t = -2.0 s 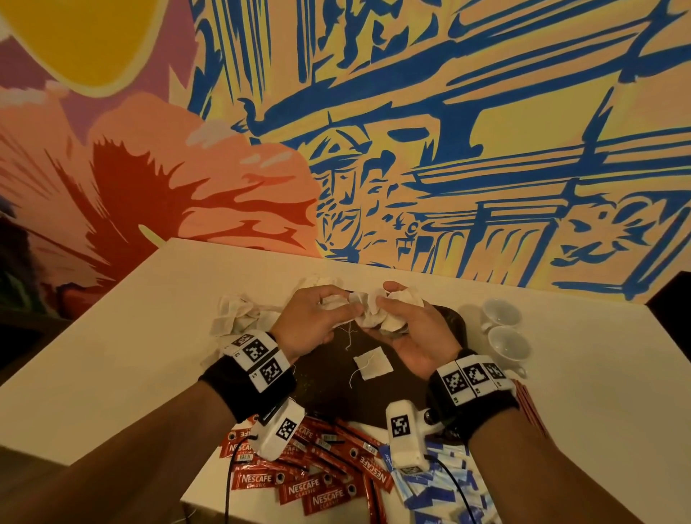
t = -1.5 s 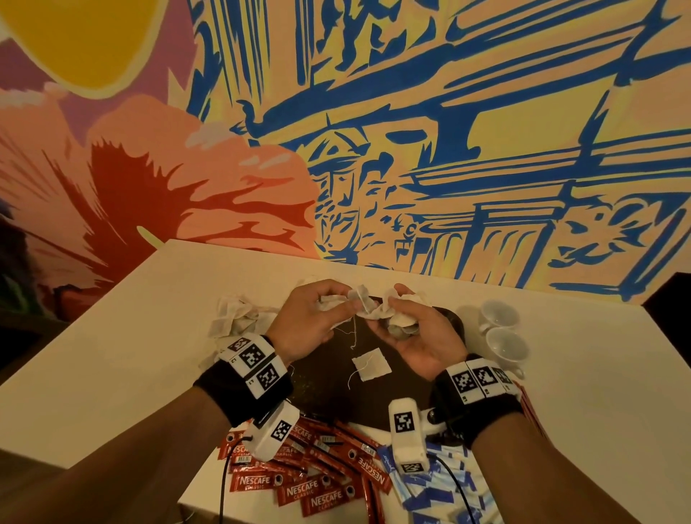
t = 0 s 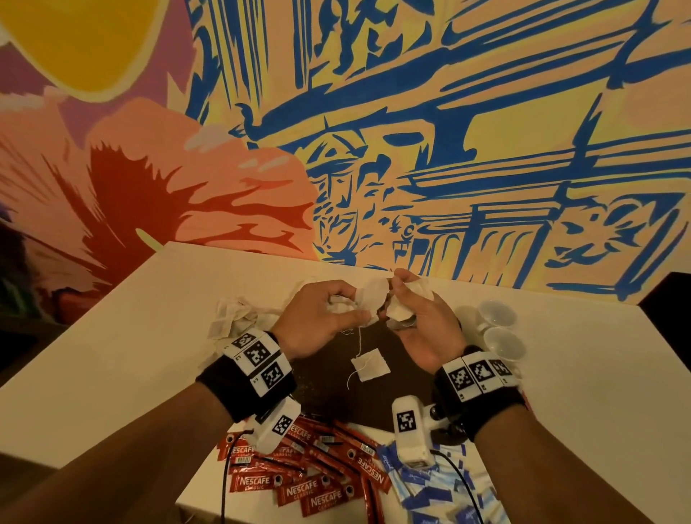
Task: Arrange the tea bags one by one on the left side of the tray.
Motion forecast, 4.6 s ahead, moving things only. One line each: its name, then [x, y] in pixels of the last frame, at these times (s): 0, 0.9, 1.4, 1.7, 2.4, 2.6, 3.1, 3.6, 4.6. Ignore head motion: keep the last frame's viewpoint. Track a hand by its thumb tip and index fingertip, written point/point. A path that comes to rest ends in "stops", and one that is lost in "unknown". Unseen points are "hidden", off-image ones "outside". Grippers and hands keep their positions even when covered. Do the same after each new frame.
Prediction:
bunch of white tea bags: [406, 301] [398, 333] [394, 330] [396, 331] [393, 334] [395, 333] [384, 333] [408, 344] [389, 358]
white tea bag: [373, 296] [362, 314] [359, 310] [358, 313] [356, 312] [356, 312] [346, 310] [300, 308] [298, 336]
white tea bag: [340, 305] [329, 302] [330, 302] [326, 297] [320, 297] [314, 290] [306, 288] [284, 292] hidden
left hand: [370, 314]/[361, 307] [350, 308]/[351, 303] [365, 304]/[344, 323] [348, 305]/[332, 313] [351, 306]/[326, 315] [344, 287]/[321, 312] [339, 296]/[328, 306] [300, 299]/[293, 299] [301, 340]/[301, 329]
right hand: [392, 281]/[392, 274] [375, 307]/[364, 306] [367, 312]/[369, 305] [367, 320]/[363, 313] [363, 323]/[360, 325] [364, 324]/[364, 325] [352, 321]/[354, 321] [389, 338]/[390, 343] [381, 369]/[392, 362]

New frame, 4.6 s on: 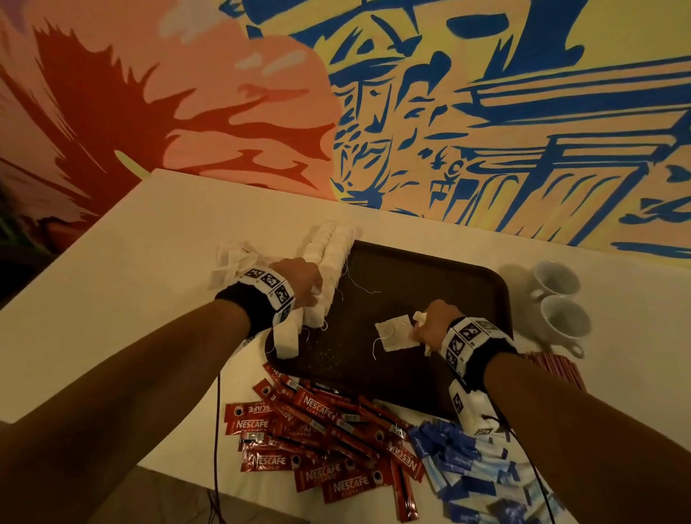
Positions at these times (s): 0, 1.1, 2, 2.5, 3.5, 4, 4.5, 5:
bunch of white tea bags: [421, 323] [407, 313] [382, 234] [380, 223] [399, 347] [455, 360] [479, 331] [502, 313]
white tea bag with string: [396, 333] [393, 329] [365, 247] [364, 246] hidden hidden hidden [366, 249]
white tea bag: hidden hidden [301, 287] [298, 275] [359, 304] [429, 322] [438, 340] [438, 356]
left hand: [319, 300]/[318, 285] [317, 295]/[317, 286] [312, 290]/[312, 288] [313, 279]/[309, 280] [364, 239]/[395, 295] [406, 250]/[460, 303] [443, 363]/[450, 302] [421, 380]/[434, 332]
right hand: [412, 336]/[424, 328] [399, 333]/[416, 307] [369, 247]/[375, 230] [371, 235]/[379, 216] [358, 320]/[351, 312] [421, 333]/[404, 321] [467, 321]/[450, 312] [506, 298]/[493, 291]

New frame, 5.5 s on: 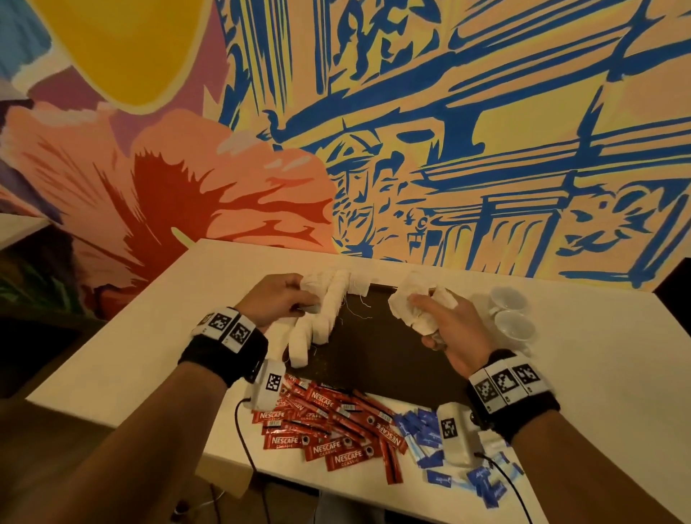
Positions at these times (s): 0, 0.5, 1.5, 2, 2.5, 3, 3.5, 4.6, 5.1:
bunch of white tea bags: [418, 307] [401, 317] [395, 321] [389, 322] [389, 323] [383, 324] [382, 322] [401, 339] [417, 343]
white tea bag: [314, 286] [317, 332] hidden hidden hidden hidden hidden hidden hidden
left hand: [317, 300]/[314, 298] [321, 333]/[311, 330] [316, 339]/[317, 336] [315, 338]/[318, 336] [308, 334]/[271, 342] [306, 352]/[283, 337] [314, 341]/[287, 326] [368, 329]/[375, 313] [378, 343]/[379, 324]
right hand: [412, 295]/[412, 296] [392, 310]/[393, 311] [388, 315]/[389, 317] [381, 315]/[382, 318] [381, 315]/[382, 317] [374, 316]/[376, 318] [374, 315]/[375, 317] [374, 328]/[375, 322] [392, 319]/[388, 321]

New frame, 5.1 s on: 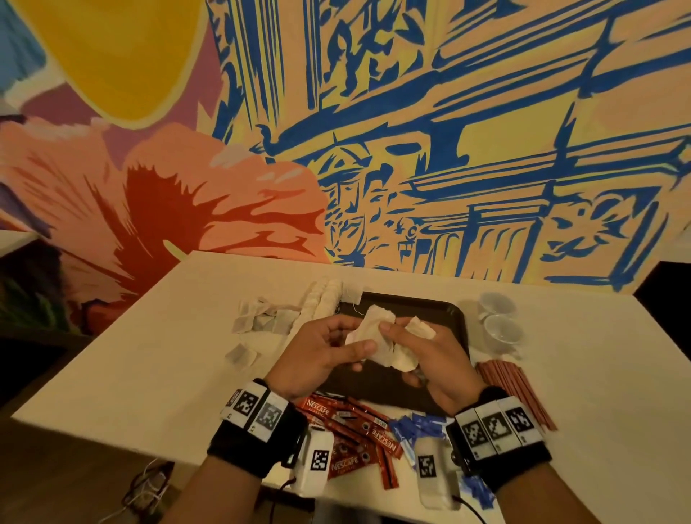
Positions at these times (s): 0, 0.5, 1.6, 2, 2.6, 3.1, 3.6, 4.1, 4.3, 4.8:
bunch of white tea bags: [409, 345] [415, 323] [390, 346] [392, 346] [382, 346] [382, 344] [383, 339] [398, 337] [416, 341] [441, 383]
white tea bag: [369, 332] [349, 327] [355, 316] [357, 322] [348, 317] [314, 335] [314, 345] [314, 342] hidden hidden
left hand: [372, 345]/[373, 327] [347, 330]/[350, 325] [342, 318]/[351, 304] [353, 312]/[354, 310] [345, 302]/[347, 301] [314, 323]/[317, 325] [312, 334]/[319, 335] [336, 302]/[338, 291] [375, 333]/[383, 317] [391, 368]/[393, 356]
right hand: [385, 322]/[381, 324] [407, 309]/[404, 312] [361, 327]/[364, 342] [362, 329]/[359, 333] [362, 328]/[359, 332] [370, 332]/[367, 330] [372, 327]/[369, 328] [385, 322]/[384, 322] [402, 323]/[401, 324] [411, 360]/[404, 348]

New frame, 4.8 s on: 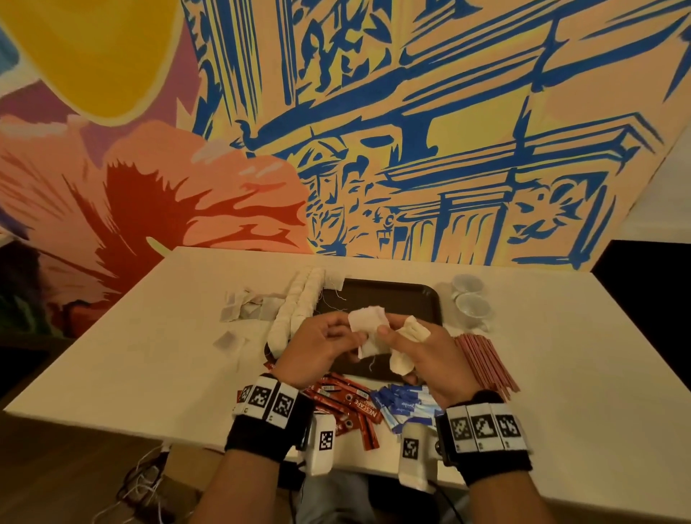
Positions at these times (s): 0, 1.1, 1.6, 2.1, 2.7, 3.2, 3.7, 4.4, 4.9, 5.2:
bunch of white tea bags: [408, 345] [411, 326] [407, 305] [406, 315] [405, 315] [401, 327] [397, 347] [398, 345] [388, 345] [399, 338]
white tea bag: [369, 327] [335, 268] [323, 274] [331, 286] stops
white tea bag: hidden hidden hidden hidden hidden hidden [371, 322] [362, 330] [352, 338] [324, 291]
left hand: [365, 335]/[367, 326] [332, 254]/[333, 258] [321, 267]/[321, 266] [334, 275]/[334, 276] [339, 254]/[339, 247] [382, 324]/[396, 288] [365, 316]/[369, 315] [354, 321]/[358, 319] [348, 324]/[354, 320] [319, 278]/[319, 282]
right hand: [382, 327]/[376, 317] [400, 298]/[389, 319] [398, 281]/[389, 303] [398, 294]/[391, 310] [399, 292]/[389, 312] [404, 293]/[385, 320] [395, 301]/[367, 335] [365, 347]/[365, 342] [356, 346]/[357, 350] [381, 315]/[371, 330]

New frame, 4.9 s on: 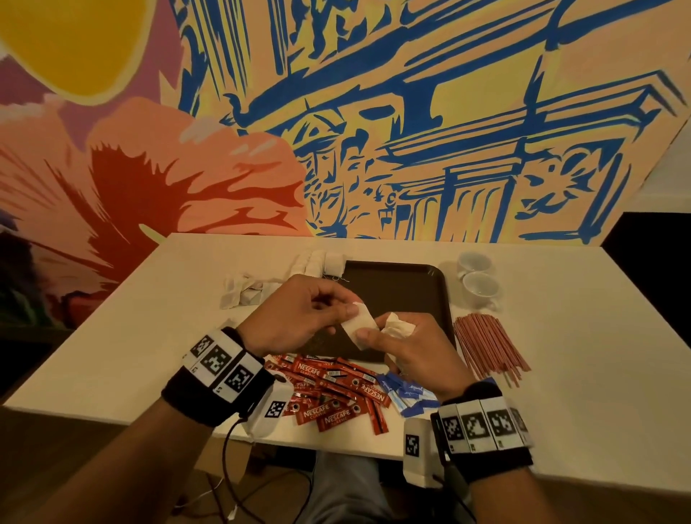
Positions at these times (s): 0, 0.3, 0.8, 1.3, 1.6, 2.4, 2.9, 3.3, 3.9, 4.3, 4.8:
bunch of white tea bags: [397, 330] [408, 322] [403, 324] [401, 329] [404, 329] [414, 336] [428, 338] [417, 337] [416, 349] [397, 335] [395, 332]
white tea bag: [360, 324] [328, 274] [300, 309] [299, 316] [301, 319] [301, 312] [301, 312] [301, 312] [301, 312] hidden hidden
white tea bag: hidden hidden hidden hidden hidden hidden [388, 314] [365, 321] [306, 260] [295, 324] [298, 323]
left hand: [354, 308]/[361, 304] [321, 260]/[321, 264] [303, 304]/[301, 306] [300, 305]/[301, 304] [307, 307]/[302, 306] [408, 326]/[403, 322] [379, 307]/[376, 308] [366, 308]/[371, 306] [301, 257]/[303, 254] [295, 315]/[300, 319] [289, 313]/[299, 307]
right hand: [363, 331]/[364, 335] [389, 297]/[378, 314] [387, 302]/[377, 321] [386, 305]/[377, 330] [393, 304]/[382, 329] [427, 291]/[396, 324] [393, 325]/[390, 327] [381, 342]/[381, 337] [398, 328]/[393, 326] [386, 337]/[377, 323] [386, 328]/[375, 320]

